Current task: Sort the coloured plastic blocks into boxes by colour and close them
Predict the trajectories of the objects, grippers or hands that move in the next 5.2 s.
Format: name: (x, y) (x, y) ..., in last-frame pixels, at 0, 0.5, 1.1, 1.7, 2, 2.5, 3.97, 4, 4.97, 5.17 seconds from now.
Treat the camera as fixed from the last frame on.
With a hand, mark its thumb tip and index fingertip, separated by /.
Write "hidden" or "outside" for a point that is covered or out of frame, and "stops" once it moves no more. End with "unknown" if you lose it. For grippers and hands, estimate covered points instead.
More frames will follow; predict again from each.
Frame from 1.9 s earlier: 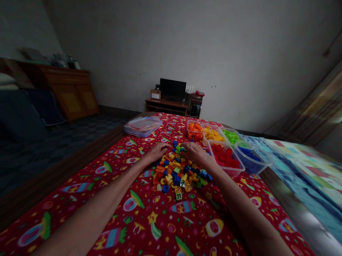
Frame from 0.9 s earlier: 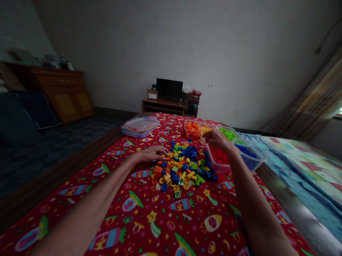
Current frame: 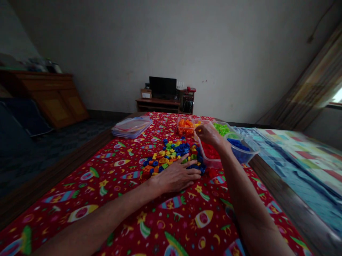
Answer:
pile of mixed coloured blocks: (171, 159) (175, 153) (175, 155) (178, 162) (173, 160) (181, 157) (183, 158) (183, 158) (175, 158) (175, 158)
left hand: (194, 183)/(202, 181) (188, 164)/(188, 167) (204, 178)/(208, 178) (176, 156)/(181, 151) (156, 187)/(159, 159) (172, 176)/(177, 161) (181, 160)/(175, 139) (181, 159)/(176, 138) (163, 157)/(167, 154) (161, 158)/(167, 151)
right hand: (200, 134)/(195, 135) (201, 132)/(197, 135) (199, 134)/(195, 136) (196, 135)/(193, 137) (194, 137)/(190, 138) (192, 137)/(188, 139) (188, 141)/(185, 141) (189, 141)/(185, 141) unknown

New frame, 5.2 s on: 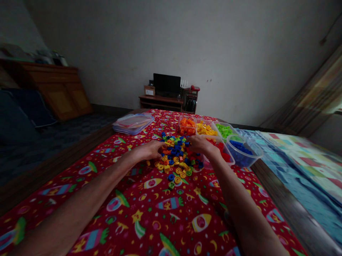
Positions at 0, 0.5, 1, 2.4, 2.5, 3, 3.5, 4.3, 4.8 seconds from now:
red plastic blocks: hidden hidden hidden hidden hidden (188, 151) (184, 147) (212, 140) hidden
left hand: (160, 157)/(167, 150) (175, 138)/(171, 130) (165, 130)/(168, 133) (157, 143)/(160, 142) stops
right hand: (192, 147)/(187, 144) (176, 143)/(173, 139) (173, 138)/(171, 143) (200, 143)/(198, 146) (196, 149)/(193, 152) (194, 151)/(189, 151) (192, 149)/(189, 150) (211, 137)/(212, 139) (187, 150)/(185, 151)

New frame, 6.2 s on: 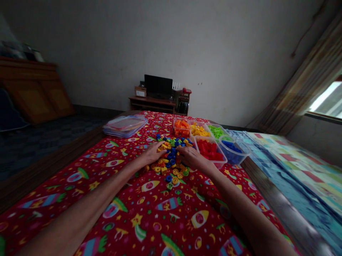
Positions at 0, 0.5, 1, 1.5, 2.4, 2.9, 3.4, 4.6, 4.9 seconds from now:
handful of blue blocks: hidden hidden hidden (174, 152) (173, 150) (176, 148) (174, 144) (182, 141) (229, 129)
left hand: (165, 150)/(165, 143) (164, 150)/(166, 149) (168, 158)/(172, 157) (165, 153)/(167, 150) (168, 147)/(168, 140) (170, 147)/(171, 140) (174, 145)/(173, 139) (176, 140)/(174, 135) unknown
right hand: (178, 157)/(175, 152) (177, 157)/(175, 155) (179, 156)/(170, 153) (178, 154)/(172, 151) (177, 155)/(174, 153) (177, 153)/(175, 151) (174, 150)/(169, 147) (181, 143)/(177, 138) (224, 131)/(223, 128)

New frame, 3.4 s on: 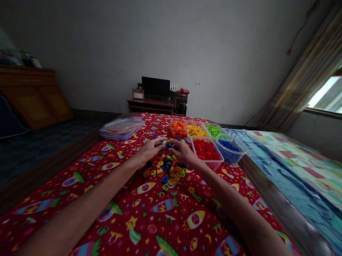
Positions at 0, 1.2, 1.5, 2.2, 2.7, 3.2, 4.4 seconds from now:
handful of blue blocks: (169, 145) (177, 141) (225, 128) hidden hidden hidden hidden
right hand: (170, 150)/(165, 148) (177, 143)/(173, 139) (220, 130)/(219, 127) (169, 167)/(167, 164) (175, 161)/(173, 163) (172, 166)/(170, 168) (174, 155)/(170, 154)

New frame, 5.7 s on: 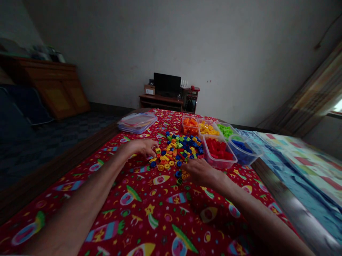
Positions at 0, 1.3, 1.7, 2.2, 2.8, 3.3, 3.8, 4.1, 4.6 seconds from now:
handful of yellow blocks: hidden (174, 153) (173, 147) (201, 124) hidden hidden hidden hidden hidden
left hand: (155, 156)/(159, 153) (154, 158)/(156, 157) (172, 148)/(173, 143) (171, 143)/(170, 143) (163, 156)/(168, 151) (159, 154)/(163, 155) (160, 158)/(163, 162) (162, 153)/(164, 156) (175, 143)/(176, 142)
right hand: (188, 177)/(183, 172) (179, 160)/(178, 164) (172, 153)/(171, 147) (199, 128)/(201, 129) (178, 151)/(178, 155) (176, 156)/(177, 156) (175, 159)/(173, 160) (177, 153)/(177, 156) (178, 149)/(175, 149)

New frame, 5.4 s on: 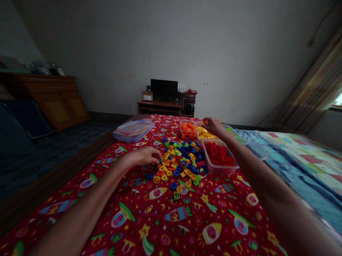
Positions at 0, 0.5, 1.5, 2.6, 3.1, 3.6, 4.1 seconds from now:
handful of yellow blocks: (205, 123) (204, 131) hidden hidden hidden hidden hidden
left hand: (157, 163)/(160, 163) (159, 166)/(161, 167) (164, 152)/(163, 154) (166, 167)/(169, 169) (173, 160)/(169, 163) (177, 151)/(176, 149) (176, 149)/(176, 146)
right hand: (202, 125)/(202, 123) (204, 123)/(201, 125) (211, 133)/(212, 130) (173, 157)/(174, 163) (179, 157)/(177, 156) (179, 158)/(177, 155) (179, 157)/(179, 160)

